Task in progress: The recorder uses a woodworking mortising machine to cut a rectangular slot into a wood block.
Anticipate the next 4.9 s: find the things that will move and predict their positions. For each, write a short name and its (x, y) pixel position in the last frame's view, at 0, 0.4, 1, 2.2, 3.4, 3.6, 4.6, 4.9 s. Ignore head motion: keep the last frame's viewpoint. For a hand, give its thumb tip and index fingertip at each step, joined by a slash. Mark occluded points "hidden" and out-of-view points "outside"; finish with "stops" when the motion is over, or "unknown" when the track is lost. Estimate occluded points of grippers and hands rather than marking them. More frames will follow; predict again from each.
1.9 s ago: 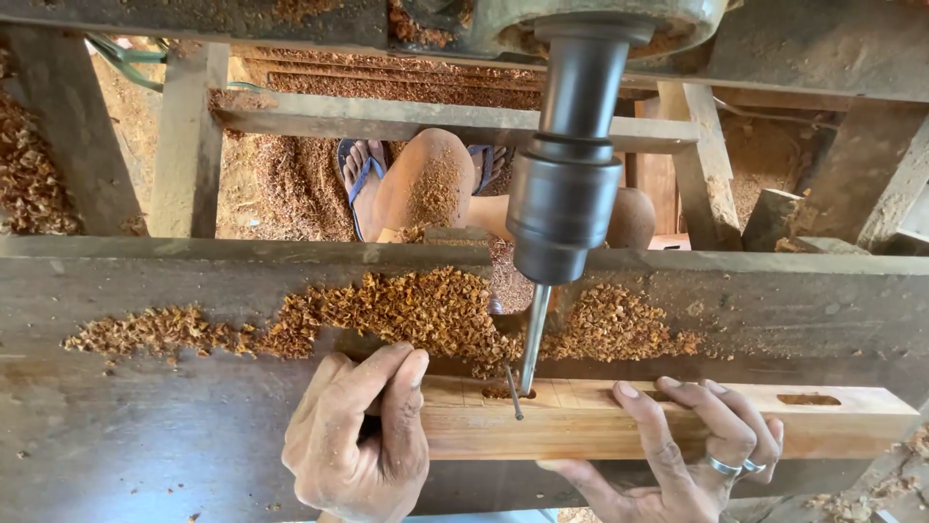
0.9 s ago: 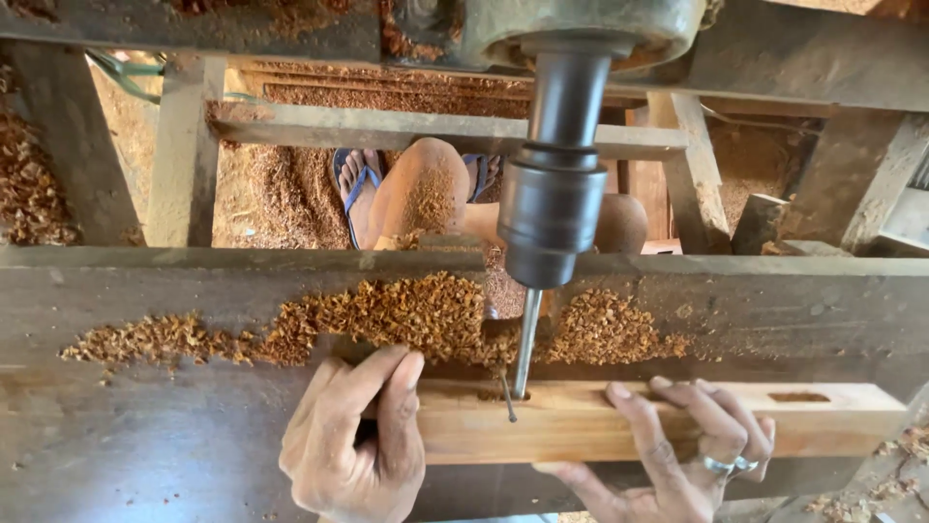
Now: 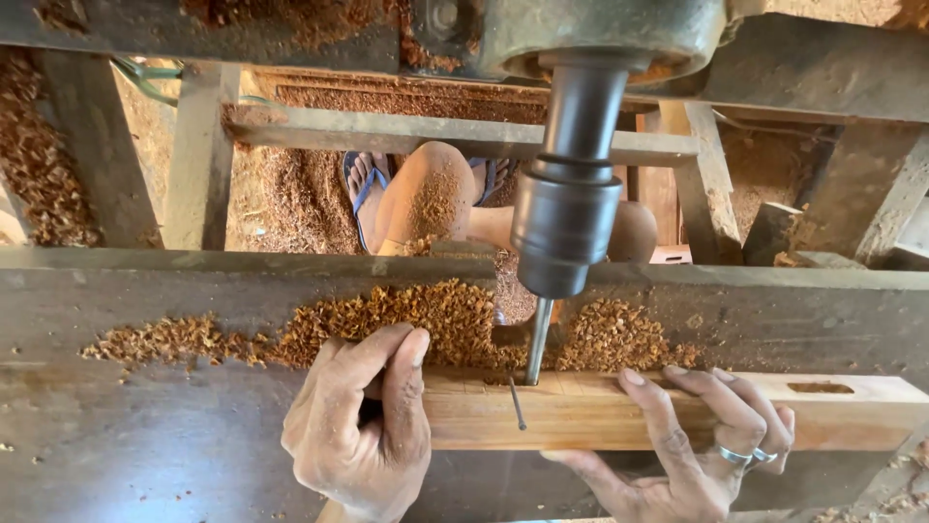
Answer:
wood block with cut slots: (639, 413) (648, 417) (644, 408) (647, 402) (621, 412) (620, 408) (622, 403) (620, 398)
left hand: (417, 328)/(393, 326) (422, 335)/(399, 332) (421, 326)/(397, 324) (423, 324)/(399, 322) (390, 358)/(371, 352) (389, 356)/(369, 349) (393, 345)/(373, 343) (390, 344)/(377, 339)
right hand: (557, 456)/(629, 382) (567, 465)/(640, 390) (559, 451)/(634, 377) (561, 447)/(635, 374) (544, 461)/(608, 389) (539, 453)/(605, 384) (544, 448)/(609, 379) (546, 448)/(613, 378)

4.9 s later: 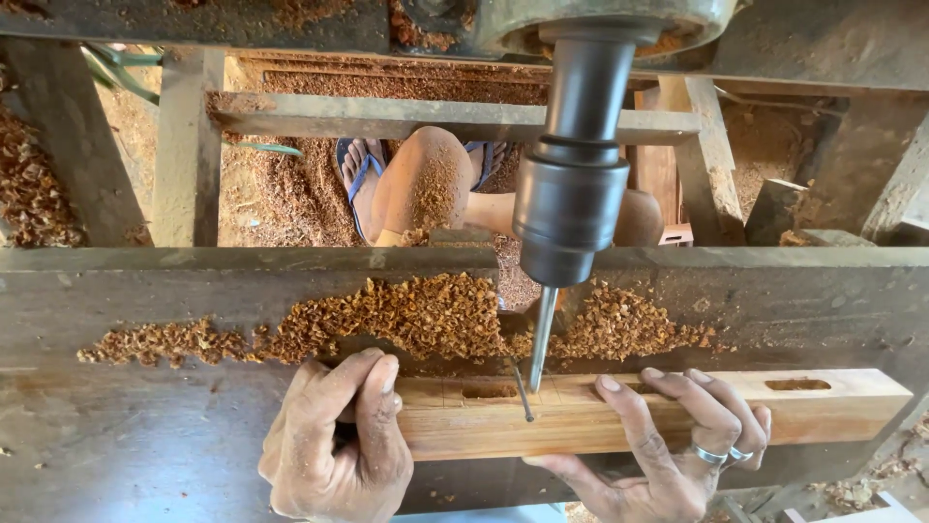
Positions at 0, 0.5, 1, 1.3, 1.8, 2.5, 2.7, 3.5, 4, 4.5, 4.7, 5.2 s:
wood block with cut slots: (613, 414) (612, 413) (609, 412) (607, 403) (624, 435) (602, 397) (603, 396) (609, 389) (611, 383) (607, 380) (607, 378) (618, 374)
left hand: (378, 353)/(364, 349) (381, 344)/(363, 343) (379, 340)/(362, 338) (385, 329)/(364, 329) (375, 336)/(359, 335) (387, 328)/(364, 324) (387, 326)/(367, 321) (386, 318)/(367, 313) (387, 313)/(370, 310) (387, 307)/(368, 301) (389, 306)/(369, 300) (407, 302)/(381, 298)
right hand: (537, 461)/(607, 390) (535, 456)/(606, 387) (532, 457)/(605, 385) (530, 449)/(606, 381) (536, 467)/(616, 380) (528, 443)/(601, 374) (529, 442)/(601, 373) (531, 437)/(604, 368) (531, 435)/(606, 362) (530, 427)/(605, 358) (531, 426)/(605, 357) (540, 422)/(612, 353)

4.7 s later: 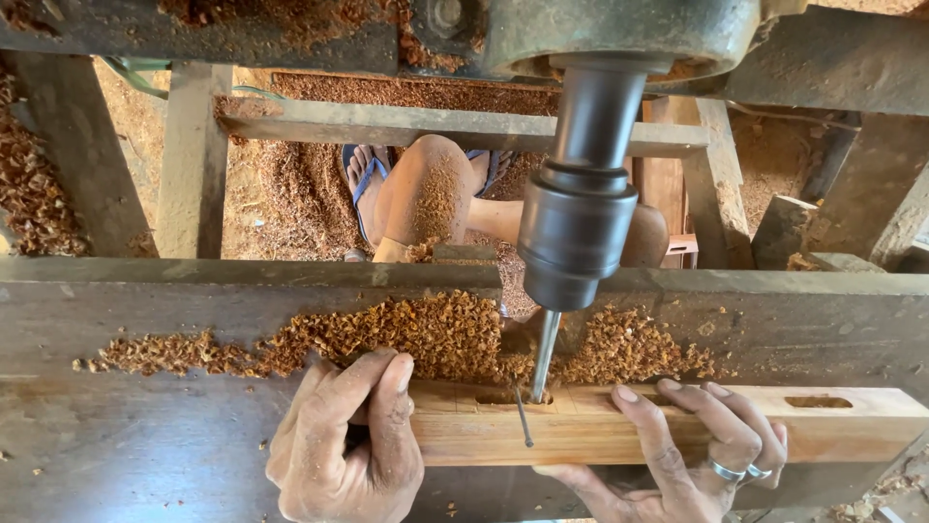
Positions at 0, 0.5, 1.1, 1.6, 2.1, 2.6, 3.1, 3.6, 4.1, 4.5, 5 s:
wood block with cut slots: (631, 426) (643, 423) (623, 444) (629, 445) (632, 445) (618, 453) (621, 443) (626, 445) (626, 448) (632, 442) (622, 429)
left hand: (397, 354)/(376, 350) (416, 350)/(388, 350) (435, 405)/(397, 388) (417, 375)/(390, 380) (421, 370)/(394, 377) (418, 373)/(390, 380) (423, 371)/(392, 373) (421, 366)/(394, 366) (424, 375)/(394, 377) (424, 371)/(394, 375) (421, 358)/(395, 359)
right hand: (549, 470)/(625, 395) (559, 468)/(633, 392) (540, 489)/(613, 412) (541, 490)/(615, 410) (542, 482)/(618, 409) (537, 490)/(615, 417) (538, 485)/(615, 408) (539, 483)/(615, 408) (538, 489)/(615, 412) (548, 491)/(620, 416) (538, 470)/(615, 397)

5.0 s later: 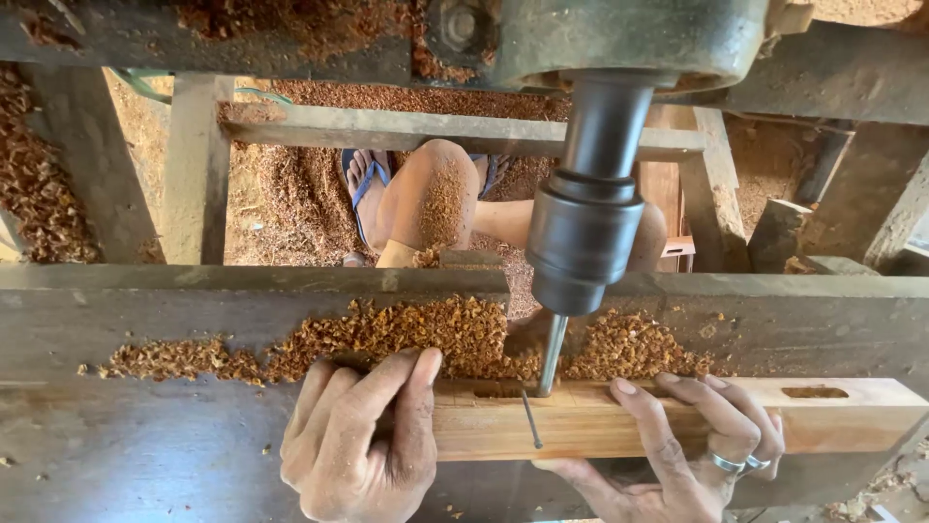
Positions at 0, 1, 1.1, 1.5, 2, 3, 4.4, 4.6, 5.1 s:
wood block with cut slots: (633, 420) (663, 424) (662, 422) (667, 421) (666, 414) (664, 413) (681, 407) (682, 404) (721, 417)
left hand: (428, 349)/(402, 350) (447, 356)/(423, 363) (446, 356)/(422, 361) (446, 351)/(422, 354) (444, 346)/(420, 349) (457, 352)/(433, 354) (465, 344)/(438, 345) (481, 344)/(451, 343) (515, 380)/(489, 373)
right hand: (547, 462)/(624, 388) (566, 467)/(643, 392) (567, 465)/(642, 391) (565, 468)/(640, 391) (569, 462)/(638, 385) (571, 458)/(644, 385) (577, 454)/(652, 377) (581, 447)/(654, 373) (626, 464)/(780, 403)

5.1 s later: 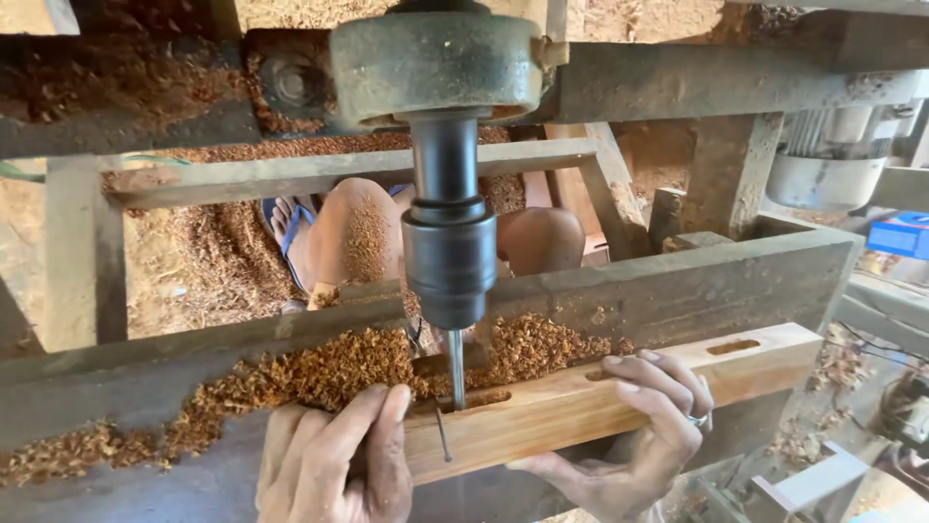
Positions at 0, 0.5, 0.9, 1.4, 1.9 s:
wood block with cut slots: (584, 407) (604, 424) (562, 428) (528, 428) (556, 465)
left hand: (400, 386)/(369, 382) (380, 373)/(355, 385) (371, 396)/(338, 399) (327, 374)/(292, 380) (355, 428)/(327, 425)
right hand: (506, 457)/(633, 390) (512, 465)/(636, 400) (475, 475)/(593, 407) (443, 467)/(548, 405) (472, 498)/(573, 421)

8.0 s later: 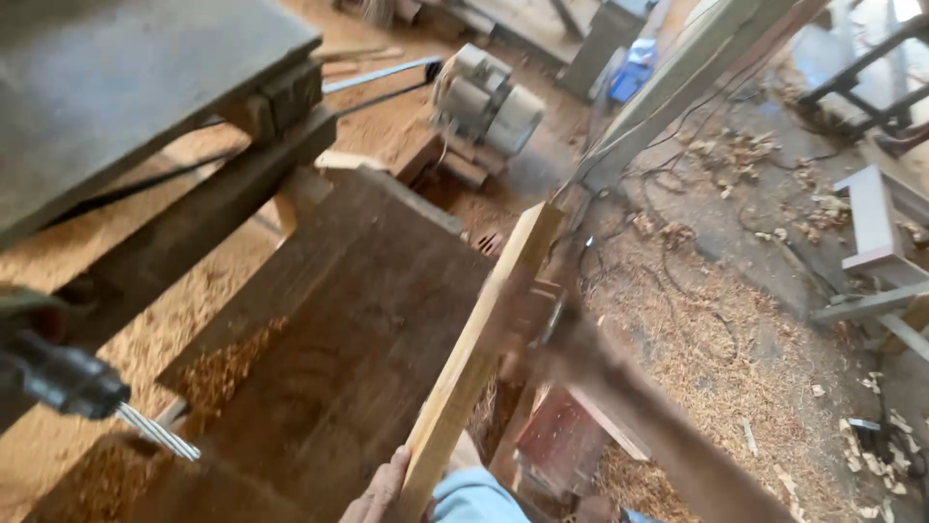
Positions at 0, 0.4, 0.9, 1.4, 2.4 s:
plain light wood block: (467, 366) (421, 426) (318, 498) (307, 481) (252, 518)
left hand: (428, 491)/(398, 447) outside outside outside outside
right hand: (559, 230)/(570, 189) (485, 311)/(474, 264) (393, 325)/(407, 317) (387, 328)/(386, 306) (336, 335)/(358, 330)

